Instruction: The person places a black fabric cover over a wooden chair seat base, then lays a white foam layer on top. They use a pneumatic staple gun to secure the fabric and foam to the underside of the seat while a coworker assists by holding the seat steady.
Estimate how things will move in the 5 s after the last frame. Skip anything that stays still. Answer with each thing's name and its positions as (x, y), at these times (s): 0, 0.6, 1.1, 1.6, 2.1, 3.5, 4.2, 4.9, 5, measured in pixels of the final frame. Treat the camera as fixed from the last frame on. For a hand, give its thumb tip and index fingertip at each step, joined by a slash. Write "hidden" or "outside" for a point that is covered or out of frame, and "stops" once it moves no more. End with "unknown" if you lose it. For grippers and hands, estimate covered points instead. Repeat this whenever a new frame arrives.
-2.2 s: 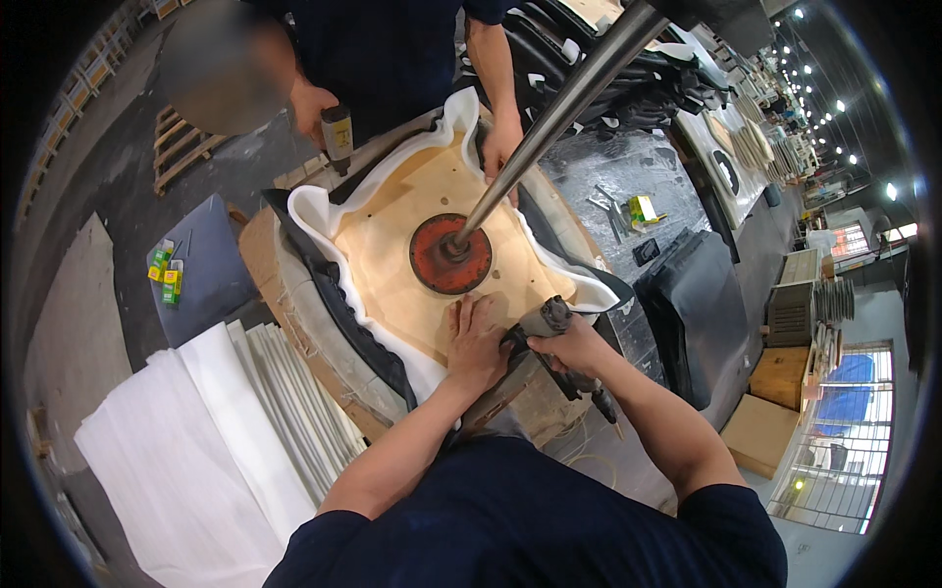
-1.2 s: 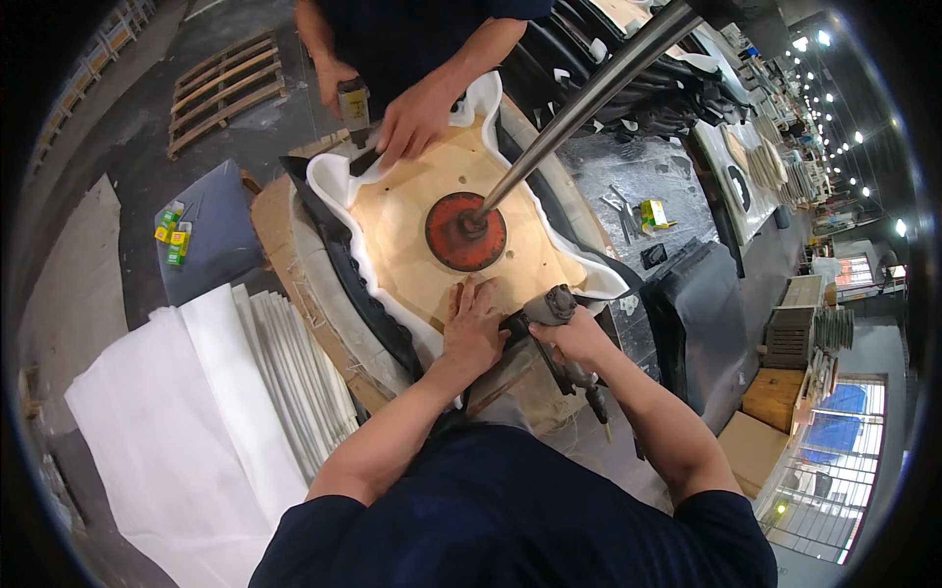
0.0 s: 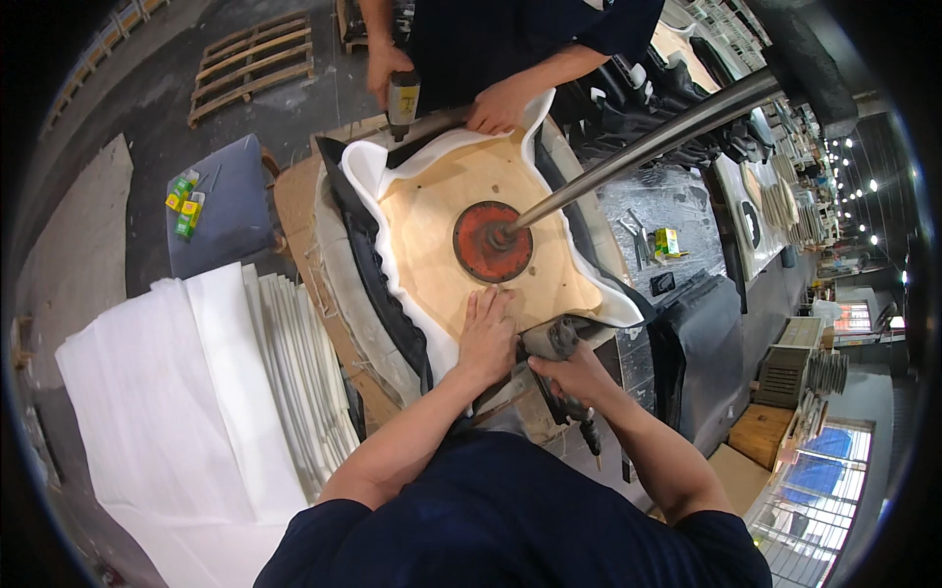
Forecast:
grey pneumatic staple gun: (553, 362) (551, 367) (546, 365) (543, 371) (586, 362) (773, 354) (571, 414) (627, 342) (626, 328)
left hand: (515, 337)/(510, 330) (512, 356)/(500, 296) (499, 352)/(498, 297) (490, 345)/(488, 295) (509, 392)/(523, 345) (509, 388)/(525, 351) (486, 366)/(493, 354) (498, 347)/(490, 331) (496, 353)/(486, 335)
right hand: (531, 357)/(536, 357) (528, 365)/(530, 358) (520, 363)/(524, 362) (518, 370)/(528, 352) (567, 348)/(584, 332) (761, 330)/(772, 334) (566, 401)/(570, 399) (623, 329)/(626, 334) (626, 316)/(629, 321)

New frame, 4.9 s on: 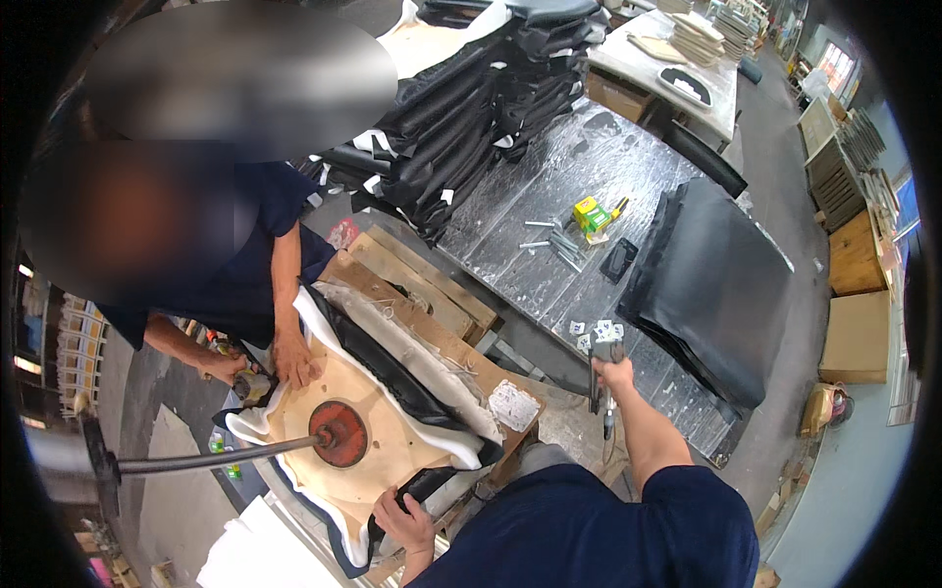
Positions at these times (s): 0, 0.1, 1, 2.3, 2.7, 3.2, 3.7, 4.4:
grey pneumatic staple gun: (605, 366) (597, 351) (599, 322) (585, 322) stops
left hand: (407, 496)/(394, 488) (410, 501)/(394, 492) (419, 507)/(399, 495) (307, 500)/(282, 495) stops
right hand: (588, 360)/(599, 358) (585, 342)/(596, 340) (593, 296)/(594, 300) (437, 388)/(445, 348) (437, 389)/(447, 350) (437, 395)/(452, 357) (439, 399)/(451, 359) (445, 400)/(446, 358)

